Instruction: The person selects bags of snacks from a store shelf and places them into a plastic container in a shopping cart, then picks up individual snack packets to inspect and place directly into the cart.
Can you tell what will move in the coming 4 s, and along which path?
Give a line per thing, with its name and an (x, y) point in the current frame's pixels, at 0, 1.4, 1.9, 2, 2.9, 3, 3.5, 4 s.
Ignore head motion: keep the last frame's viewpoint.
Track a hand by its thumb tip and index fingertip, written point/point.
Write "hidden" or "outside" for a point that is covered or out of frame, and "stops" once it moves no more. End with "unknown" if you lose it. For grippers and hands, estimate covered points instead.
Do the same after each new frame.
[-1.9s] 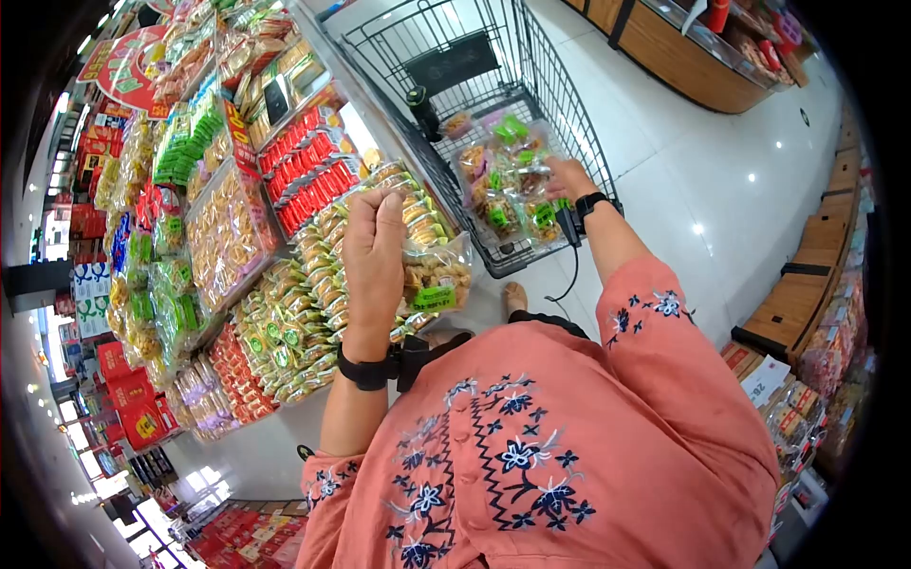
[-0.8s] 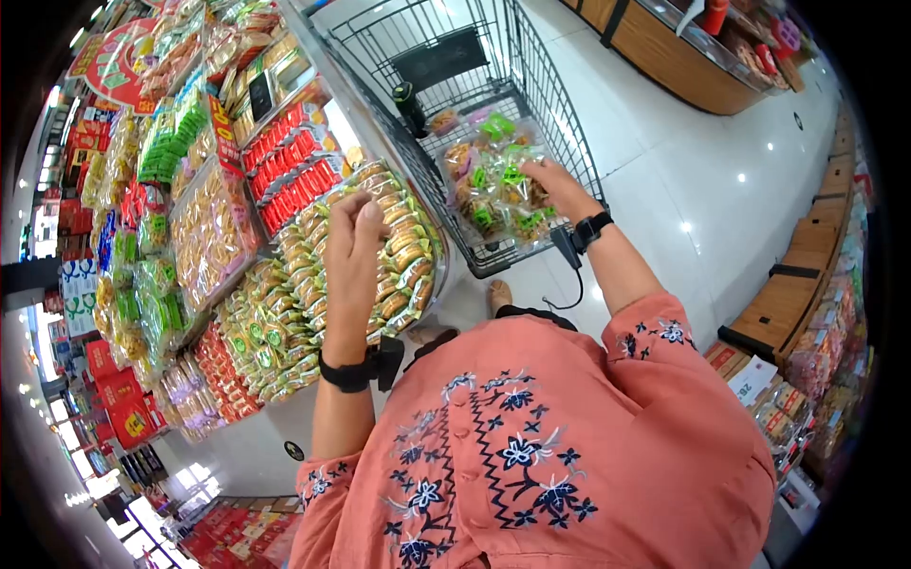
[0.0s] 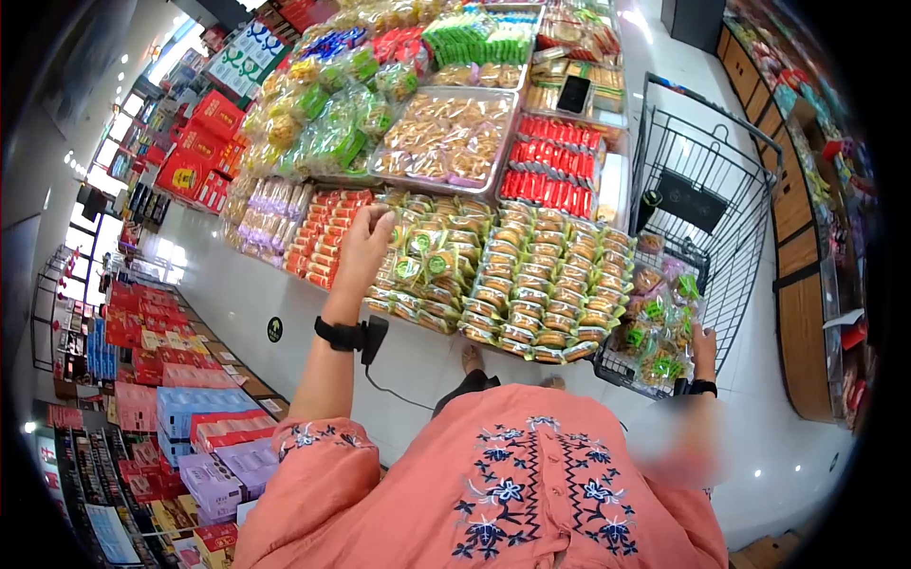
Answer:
clear snack bag with green label: hidden (350, 66) (364, 54) (365, 70) (372, 201) (364, 188) (381, 206) (374, 226)
left hand: (391, 214)/(389, 213) (345, 69)/(336, 71) (351, 58)/(350, 55) (347, 70)/(350, 68) (334, 205)/(339, 204) (337, 204)/(340, 201) (353, 211)/(351, 195) (338, 208)/(356, 202)
right hand: (696, 323)/(705, 327) (632, 347)/(641, 344) (622, 364)/(633, 361) (598, 304)/(614, 300) (415, 207)/(429, 198) (394, 207)/(411, 192) (416, 200)/(407, 197) (403, 198)/(393, 206)

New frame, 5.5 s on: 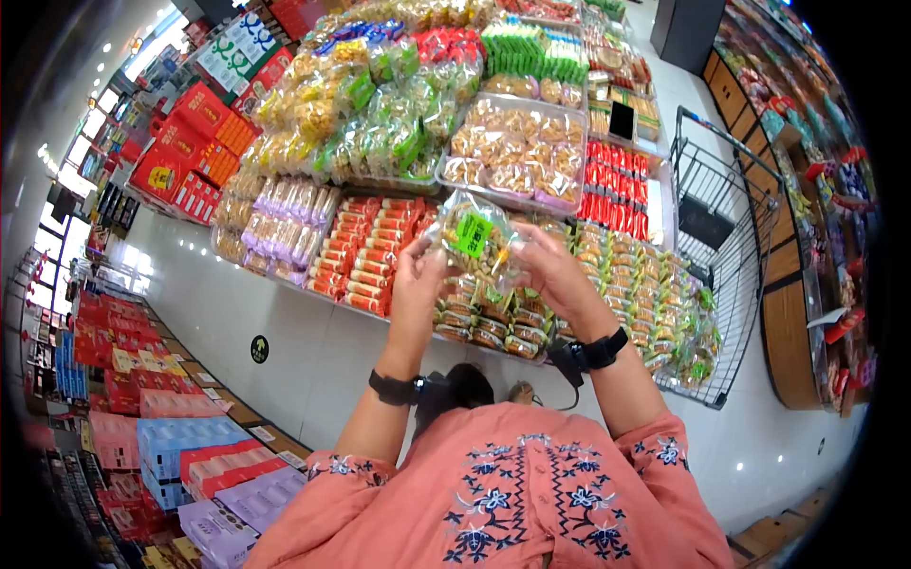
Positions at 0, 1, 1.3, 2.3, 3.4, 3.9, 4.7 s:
clear snack bag with green label: (477, 239) (382, 145) (370, 93) (371, 86) (381, 88) (381, 88) hidden
left hand: (438, 250)/(434, 239) (367, 155)/(373, 142) (356, 119)/(355, 106) (358, 111)/(346, 94) (346, 162)/(340, 143) (401, 241)/(412, 240) (622, 302)/(616, 297)
right hand: (518, 244)/(505, 228) (382, 154)/(400, 143) (372, 95)/(388, 95) (363, 84)/(381, 83) (375, 105)/(392, 87) (422, 193)/(423, 195) (725, 358)/(714, 363)

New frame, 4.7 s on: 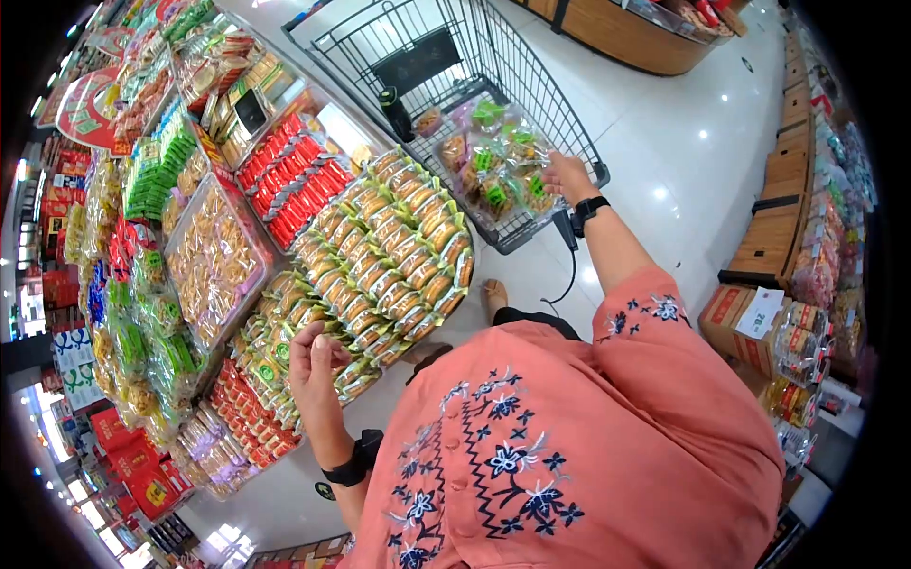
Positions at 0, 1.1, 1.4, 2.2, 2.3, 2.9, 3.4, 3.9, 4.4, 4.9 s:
clear snack bag with green label: (524, 148) (442, 159) (388, 194) (337, 211) (337, 210) (330, 223) (263, 285) (154, 357) (138, 401) (140, 396)
left hand: (320, 338)/(323, 326) (371, 203)/(373, 181) (353, 232)/(357, 200) (316, 261)/(315, 232) (316, 263)/(316, 232) (304, 272)/(302, 243) (233, 325)/(235, 300) (156, 394)/(155, 380) (145, 425)/(146, 412) (150, 411)/(148, 408)
right hand: (548, 149)/(548, 160) (435, 103)/(450, 103) (352, 145)/(361, 145) (316, 175)/(328, 172) (315, 170)/(328, 169) (310, 187)/(323, 184) (255, 258)/(274, 250) (149, 357)/(158, 351) (150, 414)/(149, 407) (158, 411)/(154, 407)

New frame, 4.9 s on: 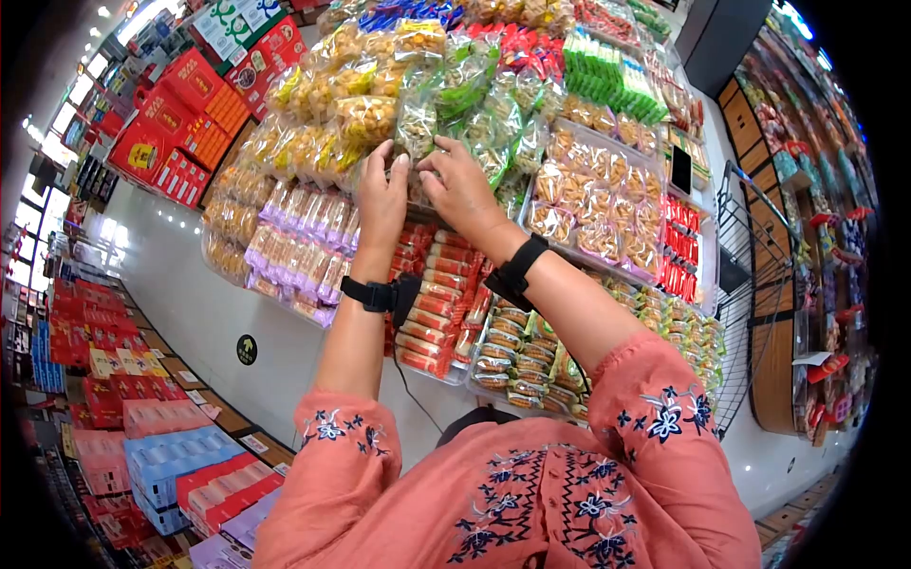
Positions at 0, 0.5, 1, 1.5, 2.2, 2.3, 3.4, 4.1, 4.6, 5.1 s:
left hand: (407, 155)/(386, 142) (406, 153)/(392, 149) (414, 158)/(397, 152) (392, 149)/(386, 153) (401, 155)/(386, 149) (390, 151)/(383, 152) (439, 196)/(438, 200) (670, 356)/(660, 362) (721, 388)/(711, 391) (727, 398)/(717, 404)
right hand: (425, 174)/(426, 164) (431, 173)/(425, 153) (468, 188)/(459, 171) (500, 199)/(493, 183) (505, 206)/(496, 188) (506, 206)/(497, 188) (545, 243)/(535, 226) (775, 405)/(770, 399) (709, 425)/(705, 424) (699, 427)/(696, 425)

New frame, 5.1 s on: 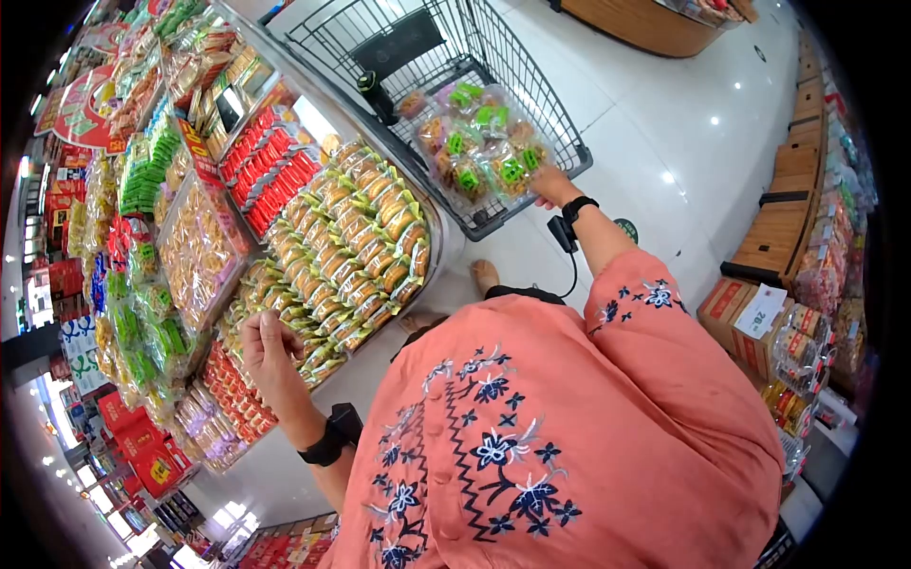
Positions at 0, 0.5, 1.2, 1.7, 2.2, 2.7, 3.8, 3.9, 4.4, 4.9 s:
clear snack bag with green label: (511, 172) (508, 177) (338, 175) (230, 272) (168, 340) (117, 326) (111, 302) (109, 302) (106, 348) hidden
left hand: (263, 314)/(277, 320) (288, 298)/(300, 303) (285, 236)/(299, 214) (220, 308)/(225, 284) (167, 359)/(174, 334) (155, 389)/(161, 370) (196, 415)/(201, 402) (197, 414)/(201, 401) (205, 408)/(207, 395) (237, 325)/(244, 305)
right hand: (532, 184)/(531, 183) (536, 177)/(537, 179) (398, 142)/(395, 143) (258, 236)/(265, 231) (182, 336)/(187, 328) (121, 318)/(126, 312) (113, 300)/(106, 289) (113, 301)/(103, 289) (106, 350)/(107, 330) outside

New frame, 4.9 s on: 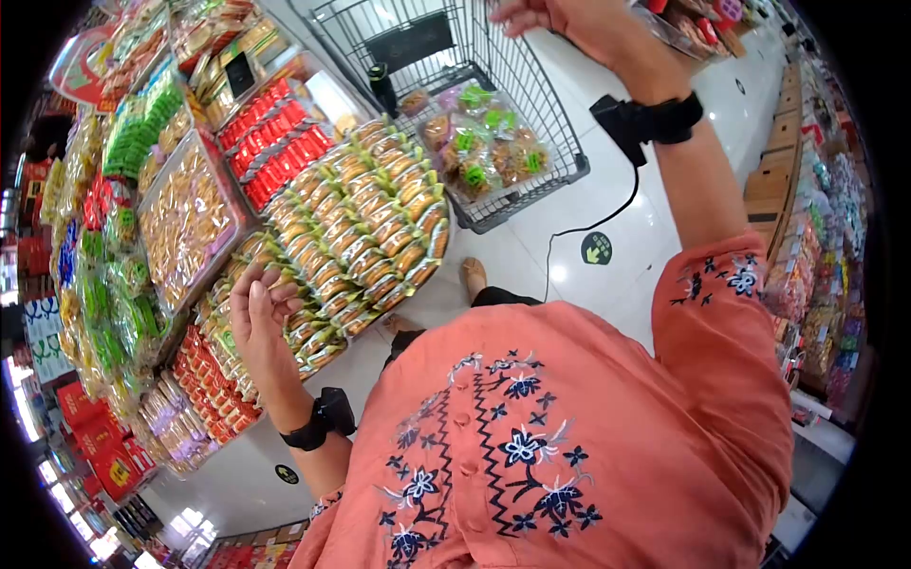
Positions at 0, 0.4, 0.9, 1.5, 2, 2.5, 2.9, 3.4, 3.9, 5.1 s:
clear snack bag with green label: (527, 159) (527, 159) (527, 159) (539, 151) (483, 97) (371, 151) (337, 178) (257, 251) (146, 311) (110, 339)
dark wire shopping cart: (453, 97) (454, 97) (448, 107) (425, 49) stops
left hand: (251, 287)/(259, 266) (289, 248)/(292, 232) (314, 245)/(317, 235) (358, 220)/(362, 213) (416, 131)/(400, 116) (340, 200)/(323, 175) (308, 235)/(294, 207) (224, 300)/(234, 281) (145, 338)/(142, 323) (116, 365)/(111, 366)
right hand: outside (551, 136)/(551, 132) (555, 151)/(551, 145) (566, 136)/(566, 135) (528, 68)/(527, 68) (408, 89)/(409, 92) (371, 122)/(369, 128) (277, 233)/(291, 231) (147, 325)/(157, 321) (112, 346)/(112, 334)

